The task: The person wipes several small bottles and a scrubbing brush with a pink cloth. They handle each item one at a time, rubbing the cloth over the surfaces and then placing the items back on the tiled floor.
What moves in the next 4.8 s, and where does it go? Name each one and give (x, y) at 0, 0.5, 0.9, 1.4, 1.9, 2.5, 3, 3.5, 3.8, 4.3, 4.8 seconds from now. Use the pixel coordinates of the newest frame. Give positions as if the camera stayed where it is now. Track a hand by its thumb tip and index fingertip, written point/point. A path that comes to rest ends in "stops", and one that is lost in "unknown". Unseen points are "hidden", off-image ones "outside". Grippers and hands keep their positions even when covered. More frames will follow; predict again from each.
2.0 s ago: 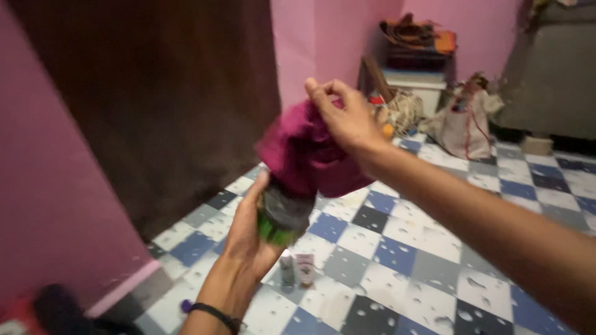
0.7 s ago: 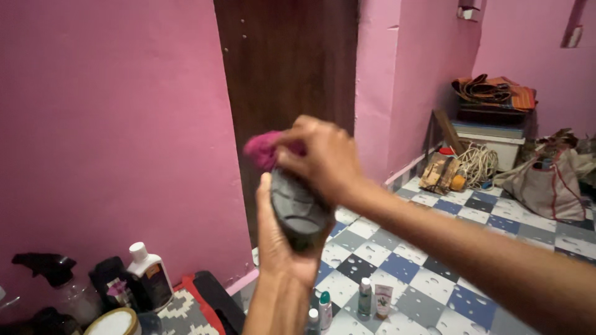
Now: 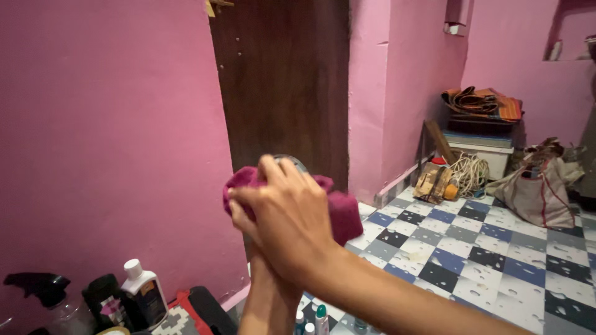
pink cloth: (337, 212) (253, 177) (274, 142) (244, 188) (254, 130) (228, 163) (202, 194) (250, 155) (216, 170) (264, 201) (274, 265)
green-bristled scrubbing brush: (291, 166) (274, 240) (288, 208) (264, 226) (275, 195) (259, 210) (249, 221) (259, 207) (242, 214) (268, 228) (213, 199)
left hand: (243, 190)/(280, 171) (232, 182)/(264, 175) (260, 182)/(269, 181) (218, 196)/(242, 180) (237, 169)/(268, 153) (226, 196)/(248, 180) (212, 192)/(234, 175) (230, 188)/(254, 173) (203, 198)/(233, 177) (239, 201)/(267, 187) (191, 197)/(216, 181)
right hand: (236, 201)/(245, 198) (246, 195)/(256, 181) (286, 132)/(286, 131) (247, 191)/(233, 182) (261, 111)/(261, 105) (238, 161)/(240, 149) (214, 180)/(215, 170) (258, 148)/(262, 144) (239, 162)/(241, 154) (220, 141)/(226, 137) (262, 255)/(243, 244)

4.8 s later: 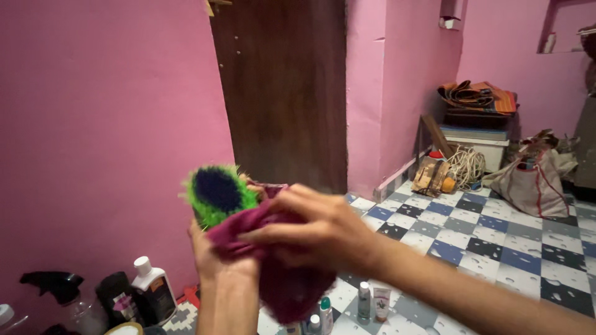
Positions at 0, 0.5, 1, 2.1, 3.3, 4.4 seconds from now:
pink cloth: (284, 261) (303, 259) (284, 248) (281, 244) (220, 192) (259, 291)
green-bristled scrubbing brush: (219, 197) (274, 239) (245, 191) (191, 209) hidden (118, 251)
left hand: (197, 196)/(222, 180) (231, 190)/(268, 169) (209, 190)/(245, 179) (149, 203)/(182, 175) (226, 186)/(245, 175) (69, 251)/(110, 231)
right hand: (272, 251)/(254, 241) (233, 168)/(238, 159) (246, 194)/(247, 187) (233, 158)/(239, 150) (234, 217)/(218, 210) (172, 264)/(195, 254)

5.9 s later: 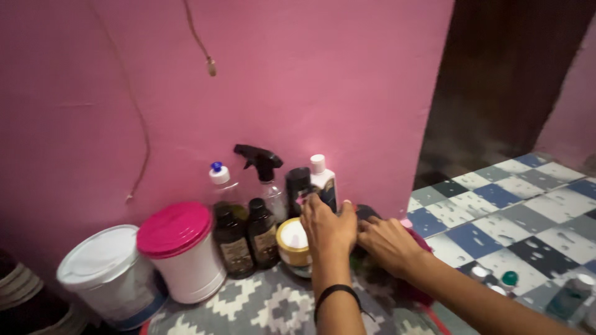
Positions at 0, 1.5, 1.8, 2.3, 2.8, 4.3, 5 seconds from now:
pink cloth: (414, 270) outside outside outside outside outside outside
green-bristled scrubbing brush: (367, 233) hidden hidden hidden hidden (468, 260) (468, 260)
blue and yellow soap packet: hidden outside outside outside outside hidden (562, 76)
left hand: (346, 200)/(310, 191) outside outside outside outside (468, 109)/(544, 85) (508, 115)/(541, 113)
right hand: (369, 256)/(366, 241) outside outside outside outside (514, 44)/(493, 45) outside

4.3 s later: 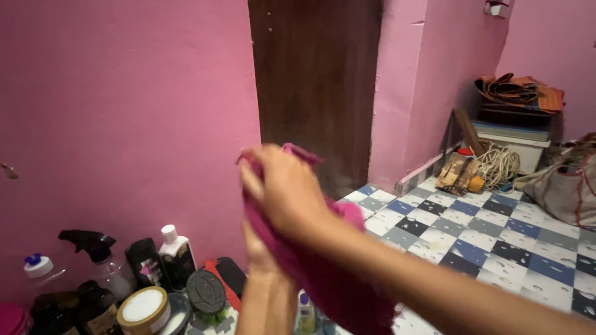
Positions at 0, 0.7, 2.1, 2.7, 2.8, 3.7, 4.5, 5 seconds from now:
pink cloth: (321, 265) (358, 265) (255, 168) (327, 248) (332, 238) (354, 193) (342, 247) (274, 184)
blue and yellow soap packet: hidden (277, 176) (291, 164) (302, 211) (303, 217) (270, 194) (305, 212) (288, 157)
left hand: (249, 192)/(282, 175) (272, 192)/(297, 184) (256, 201)/(263, 169) (285, 187)/(317, 170) (287, 189)/(322, 177) (231, 191)/(266, 178) (278, 180)/(301, 193) (265, 189)/(291, 181)
right hand: (244, 167)/(246, 161) (291, 184)/(294, 158) (273, 224)/(263, 191) (290, 151)/(282, 136) (290, 131)/(283, 127) (336, 158)/(319, 131) (303, 138)/(304, 145) (282, 224)/(282, 197)

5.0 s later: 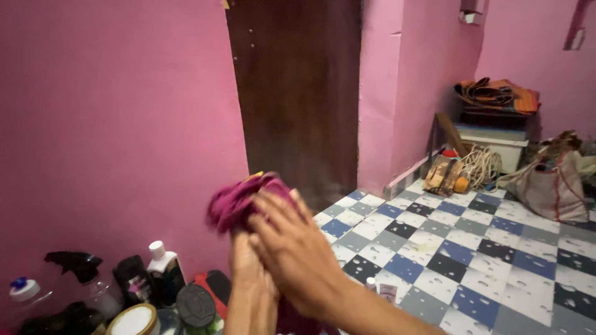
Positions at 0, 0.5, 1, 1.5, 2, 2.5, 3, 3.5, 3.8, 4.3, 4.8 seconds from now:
pink cloth: (244, 203) (303, 261) (248, 200) (251, 279) (270, 261) (268, 260) (270, 279) (268, 278) (263, 280) (283, 268) (273, 263)
blue and yellow soap packet: (258, 176) (261, 207) hidden hidden hidden hidden (230, 193) (241, 188) (232, 193) (241, 185) (230, 217)
left hand: (239, 207)/(265, 197) (249, 203)/(263, 197) (238, 255)/(239, 219) (243, 230)/(260, 208) (244, 222)/(259, 200) (235, 216)/(246, 196) (247, 209)/(253, 188) (252, 219)/(248, 195) (251, 239)/(243, 208) (245, 219)/(278, 201) (205, 221)/(234, 201)
right hand: (253, 241)/(253, 215) (256, 168)/(250, 166) (248, 241)/(244, 188) (224, 198)/(237, 164) (242, 175)/(250, 160) (242, 177)/(252, 155) (241, 206)/(253, 174) (249, 208)/(265, 168) (245, 214)/(262, 173) (261, 178)/(268, 171) (270, 228)/(250, 212)

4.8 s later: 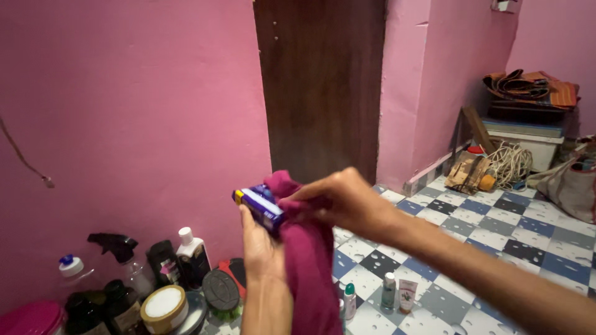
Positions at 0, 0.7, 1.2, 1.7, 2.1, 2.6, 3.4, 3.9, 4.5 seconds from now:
pink cloth: (307, 251) (355, 292) (329, 271) (302, 275) (319, 226) (322, 288) (307, 278) (315, 253) (302, 272)
blue and yellow soap packet: (261, 207) (288, 240) (278, 221) (244, 212) (265, 209) (266, 207) (268, 206) (265, 202) (264, 229)
left hand: (238, 209)/(264, 191) (256, 198)/(290, 178) (252, 196)/(282, 176) (227, 204)/(249, 185) (237, 206)/(264, 186) (255, 193)/(285, 179) (277, 217)/(274, 195) (232, 203)/(257, 184) (234, 215)/(255, 203)
right hand: (305, 217)/(285, 201) (270, 186)/(259, 161) (261, 166)/(265, 167) (262, 223)/(258, 192) (336, 120)/(318, 145) (252, 187)/(245, 169) (268, 197)/(257, 176) (305, 219)/(284, 202) (242, 185)/(241, 167)

